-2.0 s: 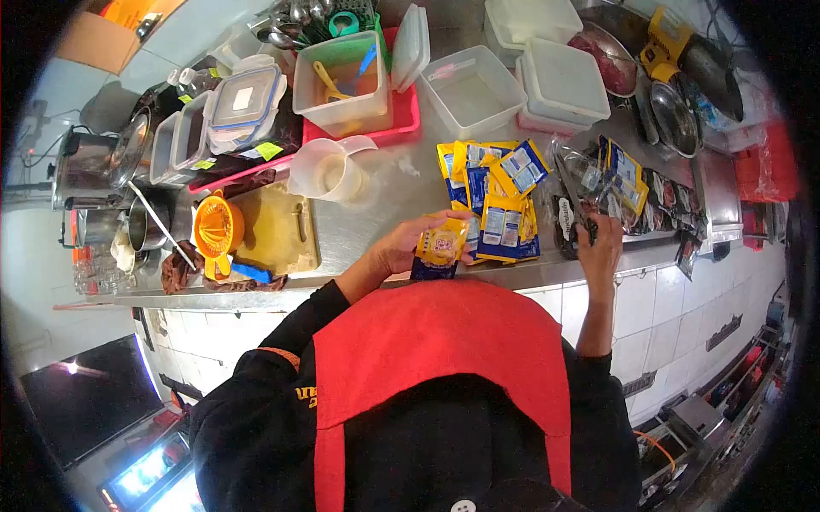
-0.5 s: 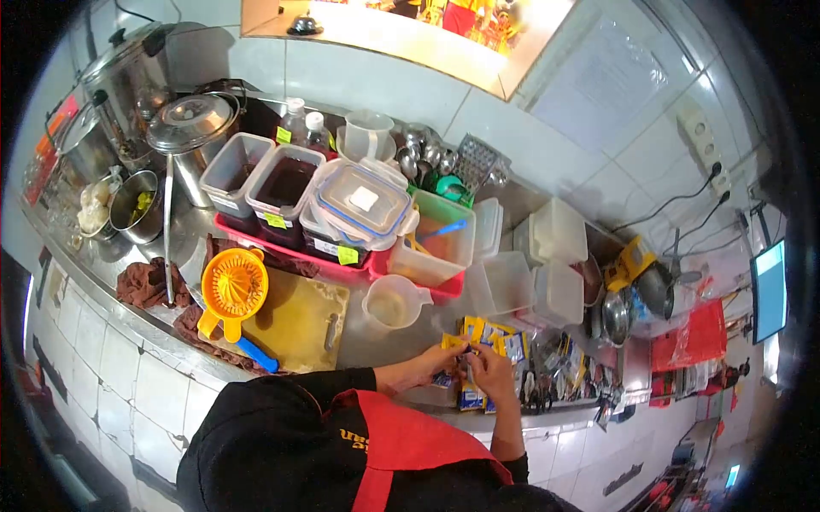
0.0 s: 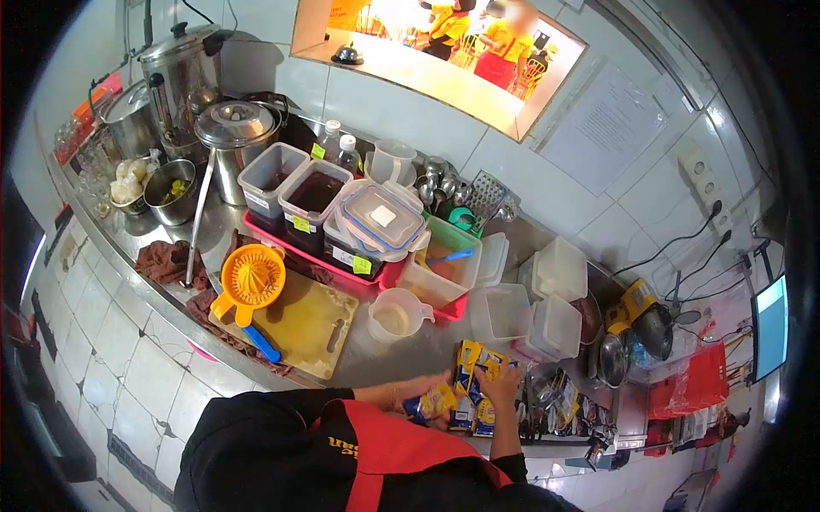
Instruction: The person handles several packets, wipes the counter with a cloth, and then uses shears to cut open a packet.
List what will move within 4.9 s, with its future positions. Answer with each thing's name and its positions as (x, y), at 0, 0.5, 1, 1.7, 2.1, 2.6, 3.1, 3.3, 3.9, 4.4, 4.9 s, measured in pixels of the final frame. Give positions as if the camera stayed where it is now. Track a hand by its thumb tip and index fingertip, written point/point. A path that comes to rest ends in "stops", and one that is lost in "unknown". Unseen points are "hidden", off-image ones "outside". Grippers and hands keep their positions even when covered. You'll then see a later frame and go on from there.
stack of loose yellow-and-blue packets: (432, 403) (444, 425) (423, 403) (446, 400) (432, 387) (431, 379) (430, 379) (431, 385) (431, 386) (426, 380) (419, 382)
left hand: (448, 373)/(461, 398) (443, 435)/(443, 441) (423, 403)/(429, 408) (453, 368)/(472, 384) (439, 349)/(453, 365) (432, 342)/(447, 361) (431, 341)/(446, 358) (434, 346)/(446, 362) (434, 348)/(450, 360) (427, 347)/(440, 356) (428, 364)/(438, 362)
right hand: (476, 371)/(509, 356) (483, 383)/(506, 370) (507, 388)/(512, 383) (477, 376)/(484, 367) (472, 378)/(492, 360) (463, 400)/(486, 381) (471, 405)/(491, 387) (472, 405)/(483, 395) (521, 381)/(513, 383) (439, 403)/(439, 397) (458, 371)/(473, 351)

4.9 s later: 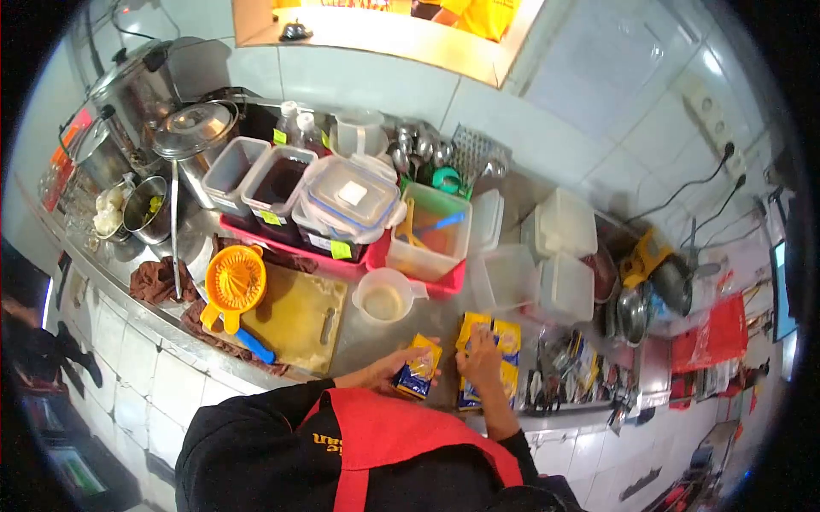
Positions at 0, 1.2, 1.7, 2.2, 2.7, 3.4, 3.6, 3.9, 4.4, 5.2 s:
stack of loose yellow-and-blue packets: (418, 367) (412, 367) (429, 359) (437, 372) (427, 358) (419, 366) (415, 365) (413, 369) (421, 373) (511, 270)
left hand: (425, 348)/(438, 343) (409, 342)/(428, 341) (433, 352)/(445, 335) (440, 351)/(448, 338) (420, 369)/(410, 334) (413, 374)/(418, 331) (411, 375)/(411, 327) (404, 378)/(413, 329) (407, 376)/(424, 334) (498, 314)/(505, 299)
right hand: (462, 349)/(476, 326) (476, 395)/(482, 368) (444, 365)/(459, 350) (441, 371)/(442, 355) (428, 379)/(446, 346) (425, 386)/(431, 348) (421, 384)/(423, 351) (420, 385)/(422, 351) (424, 381)/(430, 354) (509, 279)/(528, 262)

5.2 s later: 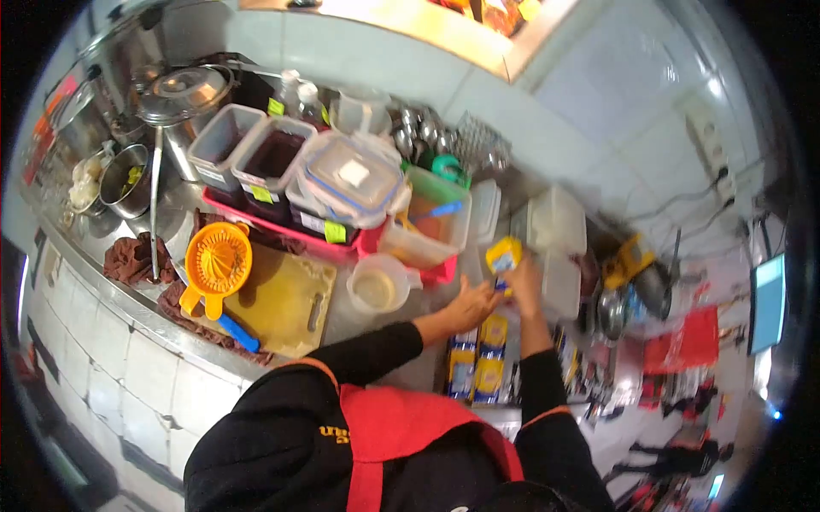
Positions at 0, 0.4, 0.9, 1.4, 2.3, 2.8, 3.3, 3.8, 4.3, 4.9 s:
stack of loose yellow-and-blue packets: (505, 264) (487, 261) (492, 271) stops
left hand: (489, 307)/(498, 292) (475, 298)/(476, 293) (472, 303)/(476, 295) (457, 358)/(473, 334) (432, 375)/(448, 351) stops
right hand: (500, 272)/(520, 256) (482, 266)/(505, 254) (493, 274)/(516, 256) (502, 330)/(522, 319) (452, 357)/(462, 342) (454, 354)/(462, 340) (487, 311)/(500, 288) (486, 252)/(512, 189) (457, 349)/(459, 343) (459, 347)/(460, 344)

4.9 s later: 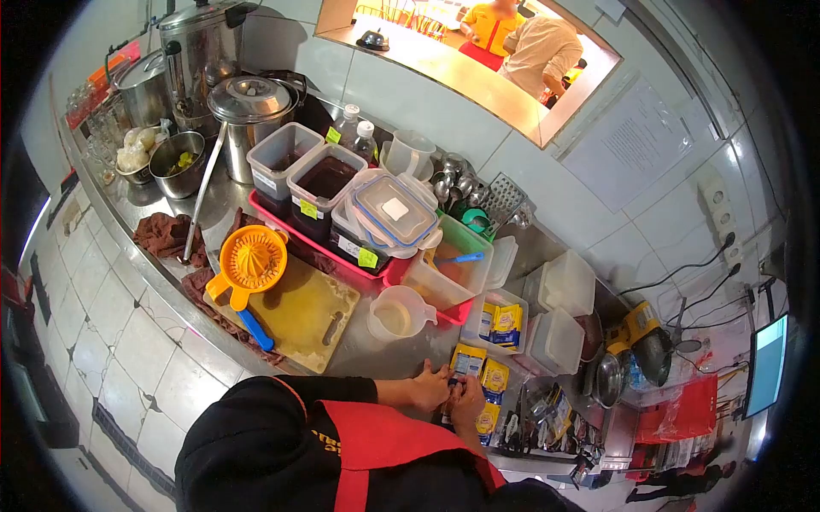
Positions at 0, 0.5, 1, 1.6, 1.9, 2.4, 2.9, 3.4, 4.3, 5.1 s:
brown cloth: (168, 238) (168, 238) (168, 238) (168, 238) (168, 238) (168, 238) (168, 238) (168, 238) (138, 225) (162, 183)
left hand: (432, 405)/(447, 387) (432, 407)/(448, 387) (435, 405)/(451, 385) (435, 404)/(448, 386) (436, 399)/(446, 385) (432, 407)/(456, 384) (417, 404)/(433, 385) (291, 336)/(290, 324) (113, 173)/(113, 169) unknown
right hand: (460, 385)/(462, 382) (460, 385)/(463, 381) (459, 385)/(462, 382) (460, 384)/(462, 380) (461, 379)/(463, 377) (534, 417)/(539, 414) (501, 387)/(503, 382) (400, 342)/(399, 334) (393, 349)/(389, 344) unknown

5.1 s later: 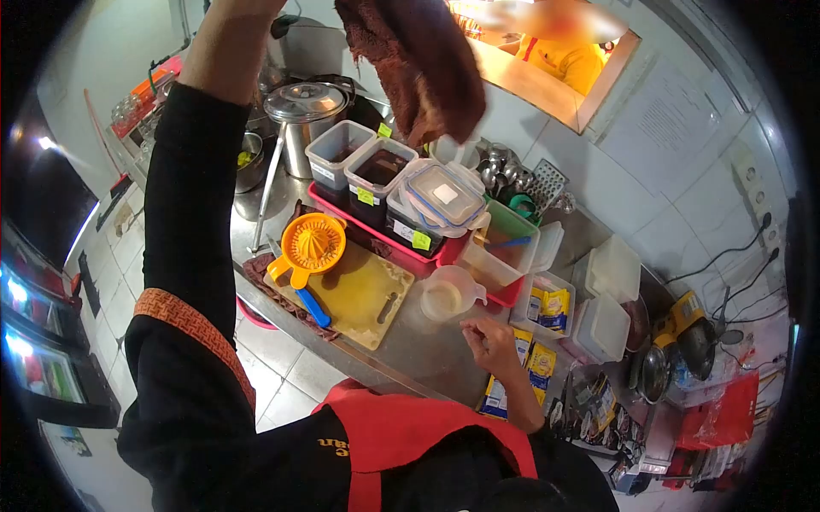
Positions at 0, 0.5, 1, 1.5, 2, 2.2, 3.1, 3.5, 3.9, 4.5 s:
long strip of joined yellow-and-blue packets: (505, 378) (505, 378) (505, 378) (505, 378) (505, 378) (505, 378) (505, 378) (505, 378) (512, 373) (525, 364)
brown cloth: (234, 164) (279, 108) (209, 210) (227, 236) (230, 239) stops

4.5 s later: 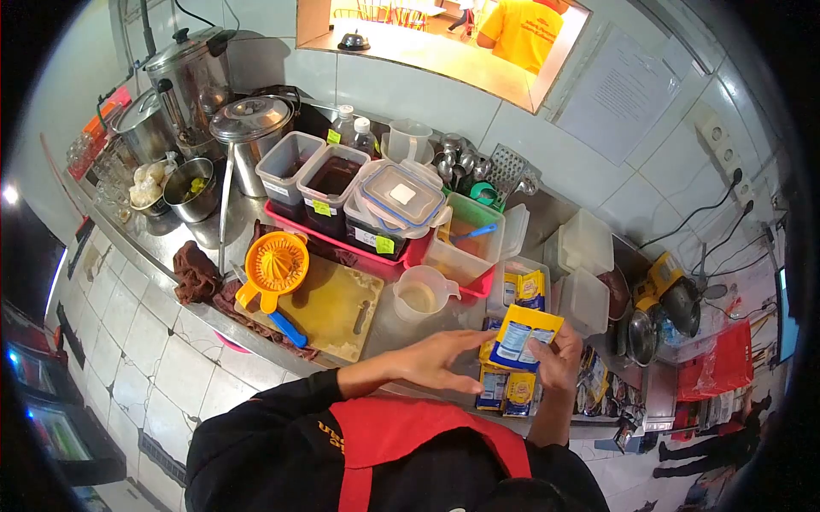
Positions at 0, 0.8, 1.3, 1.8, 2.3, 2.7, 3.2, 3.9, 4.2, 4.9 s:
black-handled kitchen shears: hidden (560, 385) (560, 385) (558, 389) (573, 391) (529, 378) (510, 359) (514, 367) stops
long strip of joined yellow-and-blue packets: (509, 355) (516, 324) (481, 355) (478, 329) (463, 346) (453, 340) (448, 340) (453, 349) (454, 350) (460, 358)
left hand: (480, 380)/(492, 345) (493, 307)/(510, 291) (427, 247)/(484, 215) (487, 287)/(497, 266) (492, 345)/(503, 327) (477, 339)/(486, 324) (475, 340)/(483, 326) (482, 348)/(490, 334) (483, 351)/(491, 334) (490, 365)/(499, 350)
right hand: (528, 341)/(534, 319) (589, 360)/(592, 359) (563, 404)/(572, 400) (552, 411)/(561, 409) (572, 411)/(572, 411) (537, 406)/(526, 392) (522, 393)/(505, 381) (522, 398)/(510, 386) (517, 398)/(511, 388) (513, 403)/(505, 391)

